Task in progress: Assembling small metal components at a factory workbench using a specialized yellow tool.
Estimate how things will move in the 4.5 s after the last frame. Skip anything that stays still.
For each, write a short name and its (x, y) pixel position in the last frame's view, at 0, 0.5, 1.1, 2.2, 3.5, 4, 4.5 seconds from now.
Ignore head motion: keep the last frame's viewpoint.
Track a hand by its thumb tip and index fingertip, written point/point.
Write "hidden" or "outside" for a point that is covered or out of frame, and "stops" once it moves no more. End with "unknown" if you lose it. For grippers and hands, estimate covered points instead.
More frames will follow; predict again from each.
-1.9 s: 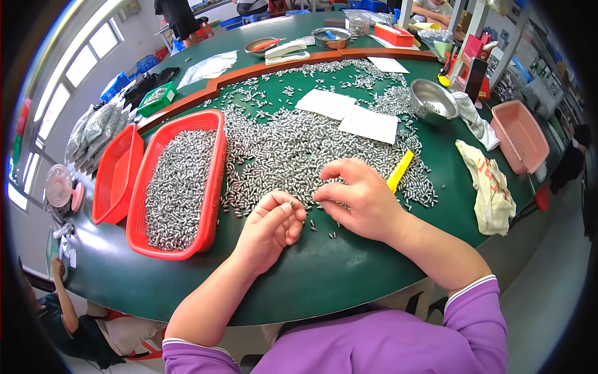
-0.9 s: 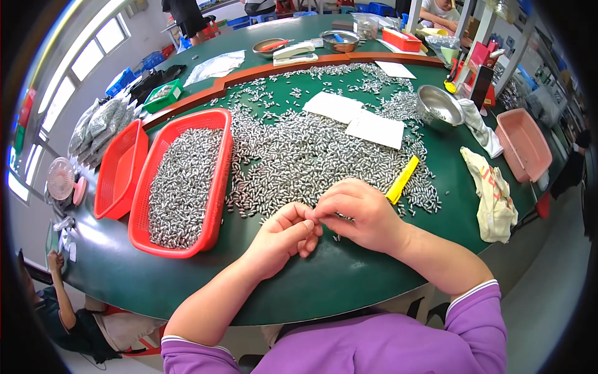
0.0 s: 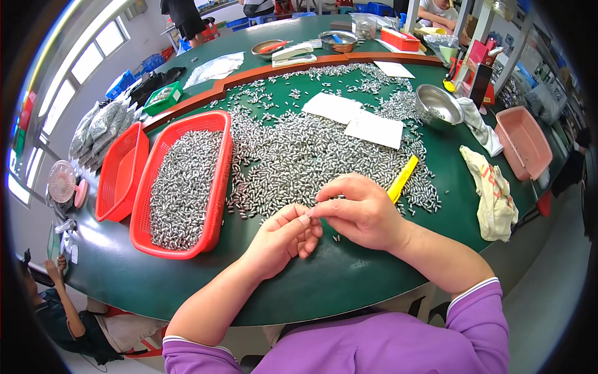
left hand: (305, 215)/(312, 220) (294, 211)/(301, 203) (309, 220)/(313, 219) (304, 214)/(311, 219) (310, 219)/(314, 221) (303, 212)/(312, 218) (291, 206)/(307, 212)
right hand: (328, 218)/(317, 212) (326, 227)/(322, 218) (323, 221)/(325, 211) (325, 217)/(321, 208) (322, 220)/(318, 210) (330, 210)/(330, 204) (338, 240)/(339, 232)

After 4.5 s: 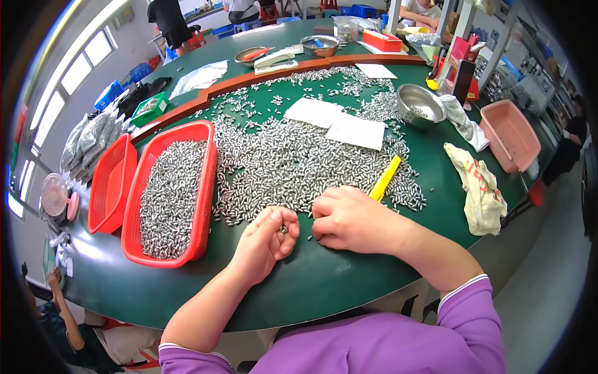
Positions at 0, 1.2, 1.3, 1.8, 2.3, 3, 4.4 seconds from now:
left hand: (276, 212)/(292, 217) (296, 229)/(298, 229) (297, 227)/(299, 227) (291, 219)/(297, 224) (284, 215)/(290, 219) (285, 219)/(290, 220) (287, 226)/(292, 227)
right hand: (324, 243)/(325, 236) (310, 229)/(296, 214) (311, 227)/(298, 213) (310, 221)/(300, 211) (315, 213)/(314, 209) (309, 220)/(310, 214) (303, 230)/(304, 222)

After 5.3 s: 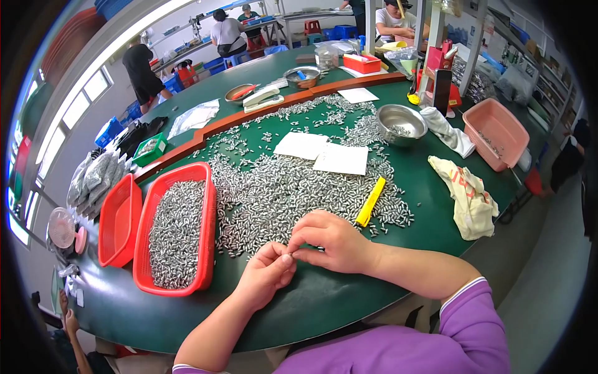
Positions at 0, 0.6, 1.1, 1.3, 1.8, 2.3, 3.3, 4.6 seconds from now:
left hand: (287, 255)/(288, 256) (287, 254)/(290, 255) (278, 244)/(287, 251) (278, 244)/(288, 251) (273, 240)/(282, 245) (277, 242)/(287, 245) (289, 253)/(293, 252) (276, 247)/(284, 243)
right hand: (298, 257)/(297, 249) (299, 257)/(294, 249) (299, 253)/(289, 244) (302, 249)/(290, 239) (309, 238)/(309, 232) (313, 244)/(313, 237) (301, 251)/(290, 239) (316, 249)/(316, 244)

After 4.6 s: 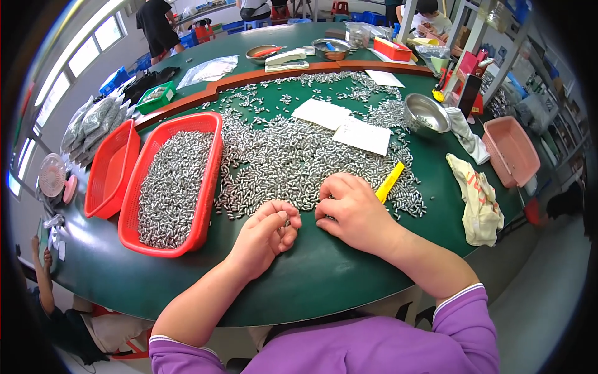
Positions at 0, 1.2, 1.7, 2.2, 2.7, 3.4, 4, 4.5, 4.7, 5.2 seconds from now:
small silver metal component: hidden (299, 229) (299, 227) (303, 217) (298, 219) hidden hidden hidden hidden hidden
left hand: (284, 214)/(292, 211) (294, 225)/(295, 224) (294, 225)/(295, 228) (294, 220)/(299, 223) (291, 216)/(298, 221) (303, 206)/(310, 217) (301, 219)/(318, 234) (301, 213)/(314, 230) (309, 206)/(313, 223) (312, 199)/(313, 210)
right hand: (324, 223)/(325, 218) (306, 232)/(305, 223) (306, 232)/(306, 223) (311, 221)/(307, 210) (311, 222)/(308, 213) (327, 349)/(305, 341) (326, 320)/(324, 314) (315, 315)/(314, 312) (317, 323)/(316, 316) (315, 347)/(298, 325)

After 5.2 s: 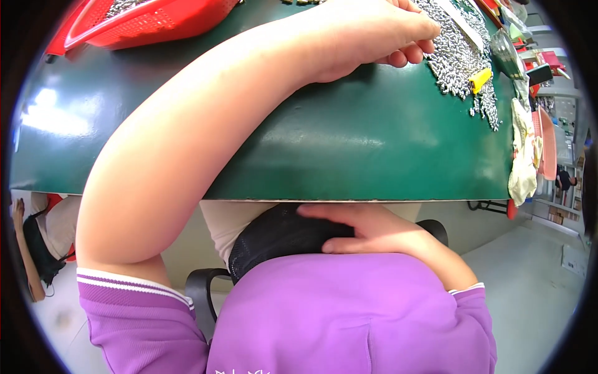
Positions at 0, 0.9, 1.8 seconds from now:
left hand: (438, 29)/(426, 44) (434, 29)/(425, 45) (402, 26)/(404, 41)
right hand: (329, 251)/(307, 213) (326, 266)/(311, 261) (425, 57)/(425, 53)

